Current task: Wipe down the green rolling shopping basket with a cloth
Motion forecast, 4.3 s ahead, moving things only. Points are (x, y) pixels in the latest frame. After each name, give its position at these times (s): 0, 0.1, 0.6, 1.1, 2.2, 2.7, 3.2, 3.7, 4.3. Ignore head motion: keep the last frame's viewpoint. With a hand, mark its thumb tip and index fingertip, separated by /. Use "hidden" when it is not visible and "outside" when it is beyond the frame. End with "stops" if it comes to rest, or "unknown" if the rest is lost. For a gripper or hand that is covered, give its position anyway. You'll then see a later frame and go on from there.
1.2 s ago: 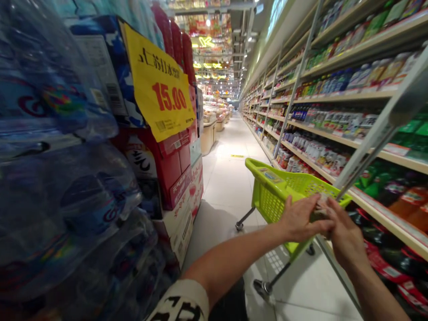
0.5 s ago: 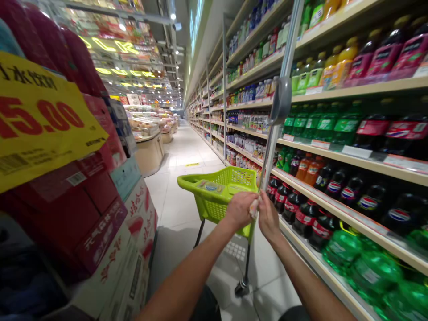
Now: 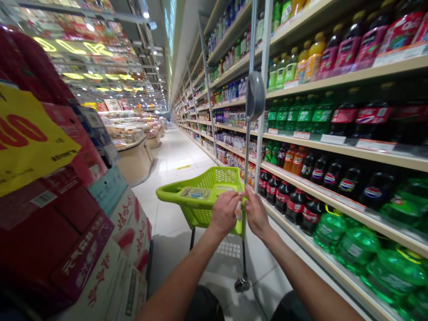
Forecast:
green rolling shopping basket: (209, 201) (207, 200) (208, 198) (219, 198) (221, 198) (222, 196) (218, 197) (221, 195) (225, 193)
small whitish cloth: (239, 209) (240, 209) (224, 197) (218, 195) (195, 197) (216, 192) (244, 197) (247, 195) (217, 186)
left hand: (236, 203)/(240, 197) (240, 206)/(245, 200) (225, 206)/(229, 197) (219, 203)/(223, 194) (202, 196)/(203, 188) (219, 193)/(222, 186) (243, 197)/(246, 189) (244, 197)/(247, 189) (220, 190)/(223, 182)
right hand: (247, 200)/(244, 186) (245, 199)/(241, 187) (235, 200)/(231, 196) (240, 198)/(239, 190) (245, 197)/(245, 189) (245, 198)/(244, 186) (253, 198)/(258, 179) (257, 190)/(259, 175) (249, 191)/(249, 176)

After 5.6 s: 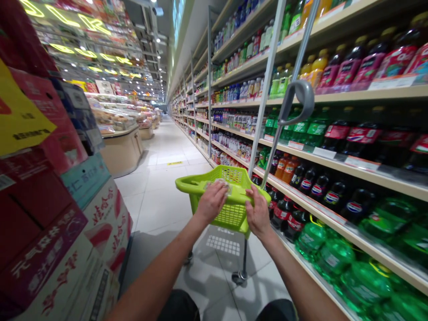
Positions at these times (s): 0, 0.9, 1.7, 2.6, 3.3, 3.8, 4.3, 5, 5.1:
green rolling shopping basket: (224, 198) (224, 198) (225, 198) (229, 201) (227, 198) (223, 209) (230, 214) (234, 220) (235, 221)
small whitish cloth: (222, 186) (212, 183) (219, 184) (202, 190) (222, 201) (240, 207) (250, 210) (191, 211) (188, 211)
left hand: (225, 195)/(228, 189) (220, 192)/(222, 186) (219, 191)/(222, 186) (203, 196)/(205, 188) (228, 211)/(231, 203) (238, 216)/(243, 207) (247, 218)/(251, 210) (193, 217)/(198, 209) (191, 217)/(196, 210)
right hand: (247, 201)/(251, 184) (246, 205)/(247, 189) (244, 206)/(243, 192) (254, 202)/(251, 193) (240, 207)/(234, 199) (261, 215)/(254, 207) (277, 218)/(275, 211) (263, 225)/(261, 214) (264, 225)/(263, 214)

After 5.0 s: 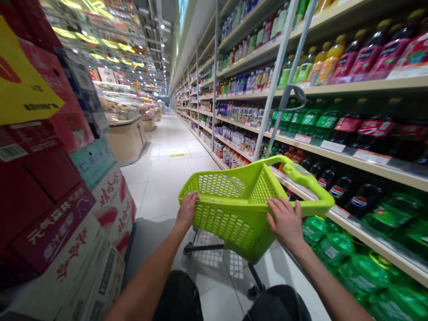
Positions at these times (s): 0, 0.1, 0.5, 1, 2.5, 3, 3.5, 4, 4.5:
small whitish cloth: (195, 196) (193, 196) (193, 197) (215, 199) (247, 201) (289, 222) (284, 210) (275, 229) (281, 231)
left hand: (197, 202)/(203, 195) (195, 202)/(200, 195) (194, 204)/(198, 197) (209, 205)/(214, 199) (251, 210)/(255, 202) (277, 218)/(282, 208) (228, 214)/(225, 197) (230, 222)/(227, 201) (227, 225)/(226, 204)
right hand: (268, 211)/(266, 201) (269, 212)/(268, 201) (270, 213)/(270, 201) (273, 214)/(272, 202) (281, 222)/(277, 204) (290, 227)/(291, 211) (288, 226)/(275, 215) (288, 236)/(277, 224) (286, 244)/(273, 232)

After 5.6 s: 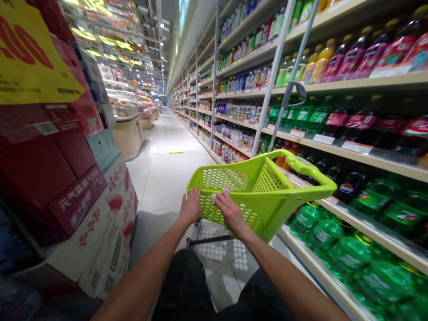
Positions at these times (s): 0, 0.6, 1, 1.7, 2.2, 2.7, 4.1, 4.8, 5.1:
small whitish cloth: (221, 195) (202, 206) (206, 207) (199, 219) (201, 197) (221, 210) (262, 211) (287, 209) (335, 188)
left hand: (197, 206)/(200, 191) (180, 205)/(190, 191) (204, 210)/(206, 204) (203, 213)/(204, 214) (188, 197)/(191, 188) (198, 204)/(205, 190) (235, 209)/(243, 194) (247, 211)/(255, 194) (247, 211)/(254, 194)
right hand: (223, 209)/(214, 202) (199, 214)/(191, 213) (210, 205)/(206, 197) (201, 231)/(197, 213) (202, 211)/(196, 206) (220, 218)/(215, 213) (269, 219)/(260, 210) (294, 218)/(288, 208) (327, 201)/(328, 187)

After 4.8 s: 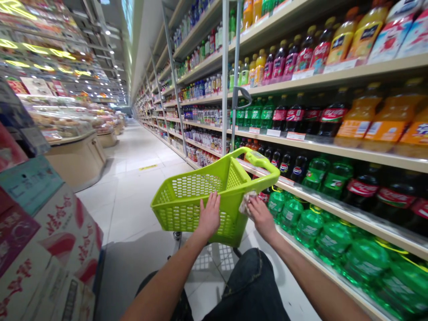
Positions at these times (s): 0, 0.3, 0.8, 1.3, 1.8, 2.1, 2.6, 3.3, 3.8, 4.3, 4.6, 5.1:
green rolling shopping basket: (209, 198) (208, 197) (206, 196) (208, 198) (215, 201) (214, 200) (215, 198) (216, 198) (212, 209) (211, 203) stops
small whitish cloth: (247, 202) (278, 175) (260, 181) (229, 194) (212, 206) (194, 202) (171, 209) (168, 207) (231, 190) (245, 186) (256, 177) (241, 188)
left hand: (214, 214)/(219, 196) (213, 214)/(219, 196) (209, 216)/(212, 196) (194, 218)/(196, 198) (184, 222)/(186, 202) (170, 224)/(172, 204) (154, 225)/(160, 208) (153, 222)/(159, 207) (165, 223)/(174, 205) (185, 221)/(194, 201) (188, 222)/(195, 200) (188, 223)/(196, 201)
right hand: (254, 210)/(247, 201) (275, 188)/(273, 176) (260, 193)/(257, 182) (234, 209)/(225, 201) (212, 216)/(202, 211) (198, 216)/(190, 209) (173, 225)/(166, 220) (170, 217)/(164, 212) (225, 191)/(227, 191) (249, 187)/(243, 183) (257, 187)/(254, 179) (246, 189)/(241, 184)

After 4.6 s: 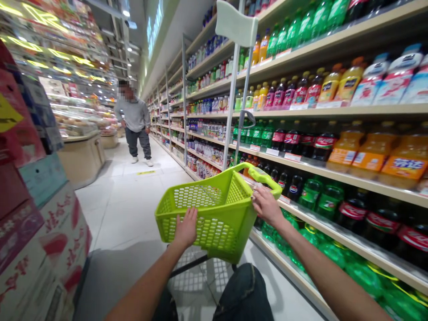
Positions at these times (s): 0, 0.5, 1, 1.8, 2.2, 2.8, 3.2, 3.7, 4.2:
small whitish cloth: (256, 192) (242, 201) (243, 199) (270, 191) (255, 194) (257, 193) (263, 192) stops
left hand: (189, 231)/(197, 209) (189, 231)/(198, 210) (194, 232)/(198, 210) (201, 230)/(199, 210) (196, 228)/(200, 211) (205, 230)/(202, 211) stops
right hand: (257, 201)/(255, 193) (247, 202)/(242, 198) (246, 207)/(241, 198) (266, 196)/(261, 191) (255, 199)/(249, 193) (256, 199)/(251, 193) (263, 195)/(257, 190) (263, 193)/(259, 188) (267, 195)/(262, 189)

